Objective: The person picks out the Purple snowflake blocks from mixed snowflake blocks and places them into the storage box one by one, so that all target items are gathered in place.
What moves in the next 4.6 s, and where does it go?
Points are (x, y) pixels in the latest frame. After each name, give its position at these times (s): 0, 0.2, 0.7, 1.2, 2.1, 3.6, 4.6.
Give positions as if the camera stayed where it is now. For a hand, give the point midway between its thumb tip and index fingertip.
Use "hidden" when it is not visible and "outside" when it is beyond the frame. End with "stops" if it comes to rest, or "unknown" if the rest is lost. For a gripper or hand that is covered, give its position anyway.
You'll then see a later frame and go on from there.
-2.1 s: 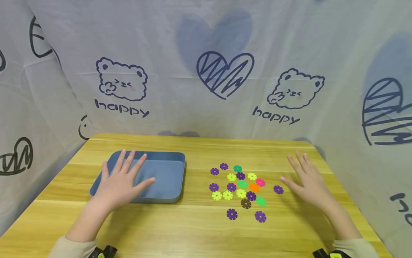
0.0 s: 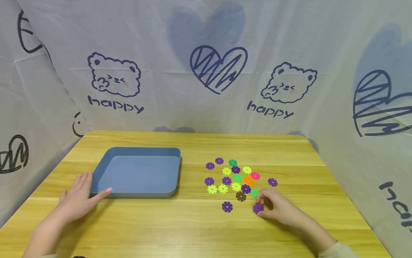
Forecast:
purple snowflake block: (258, 209) (258, 209) (254, 206) (225, 188) (165, 166) (123, 160) (123, 160)
right hand: (253, 206) (254, 205) (252, 200) (224, 182) (169, 162) (128, 157) (144, 161)

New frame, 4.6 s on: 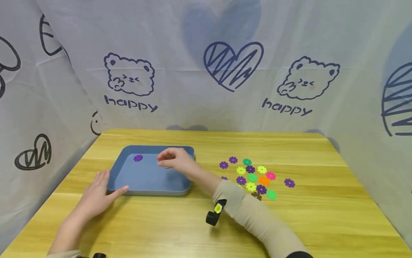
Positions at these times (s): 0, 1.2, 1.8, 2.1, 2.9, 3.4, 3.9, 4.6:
dark purple snowflake block: (242, 208) (242, 208) (244, 207) (242, 203) (197, 172) (163, 152) (148, 152) (150, 161)
right hand: (159, 160) (235, 198) (240, 204) (237, 199) (196, 169) (166, 150) (151, 150) (153, 156)

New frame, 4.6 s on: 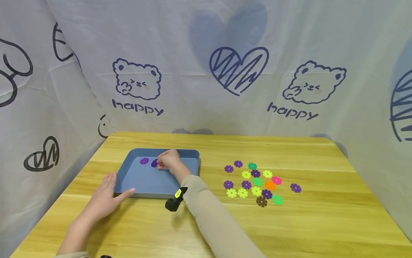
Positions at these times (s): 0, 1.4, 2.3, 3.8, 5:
purple snowflake block: (229, 185) (229, 185) (229, 185) (225, 174) (170, 157)
right hand: (159, 158) (210, 167) (224, 182) (222, 171) (172, 154)

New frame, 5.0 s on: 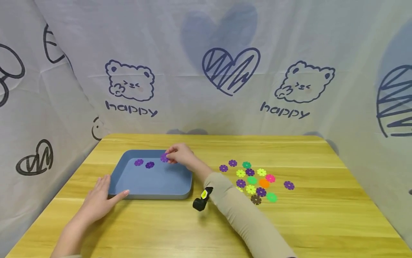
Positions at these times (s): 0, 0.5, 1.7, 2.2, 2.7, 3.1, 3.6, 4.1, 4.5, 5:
purple snowflake block: (223, 168) (223, 168) (223, 168) (223, 168) (225, 167) (223, 168) (208, 158) (182, 154) (173, 155) (172, 161)
right hand: (167, 155) (166, 160) (211, 153) (219, 163) (220, 166) (220, 165) (205, 155) (182, 151) (174, 153) (174, 157)

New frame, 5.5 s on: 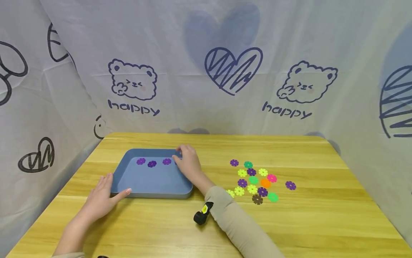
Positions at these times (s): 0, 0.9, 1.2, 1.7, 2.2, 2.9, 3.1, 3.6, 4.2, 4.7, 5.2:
purple snowflake block: (243, 183) (243, 183) (243, 183) (243, 183) (244, 184) (230, 177) (217, 170) (187, 158) (153, 160) (144, 165) (140, 169)
right hand: (175, 152) (211, 155) (227, 165) (237, 178) (237, 181) (228, 172) (217, 166) (188, 155) (155, 157) (147, 160) (144, 165)

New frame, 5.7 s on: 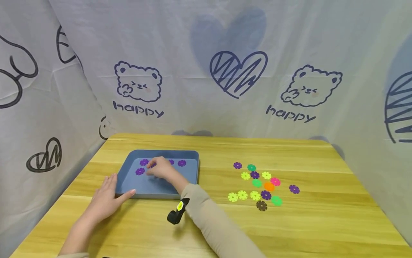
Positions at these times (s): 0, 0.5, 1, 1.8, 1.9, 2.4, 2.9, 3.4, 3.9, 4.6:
dark purple snowflake block: (266, 195) (266, 195) (266, 195) (266, 195) (266, 195) (267, 194) (267, 191) (261, 185) (236, 177) (193, 174)
right hand: (149, 169) (166, 171) (202, 172) (259, 186) (260, 189) (259, 191) (261, 188) (256, 181) (233, 173) (193, 169)

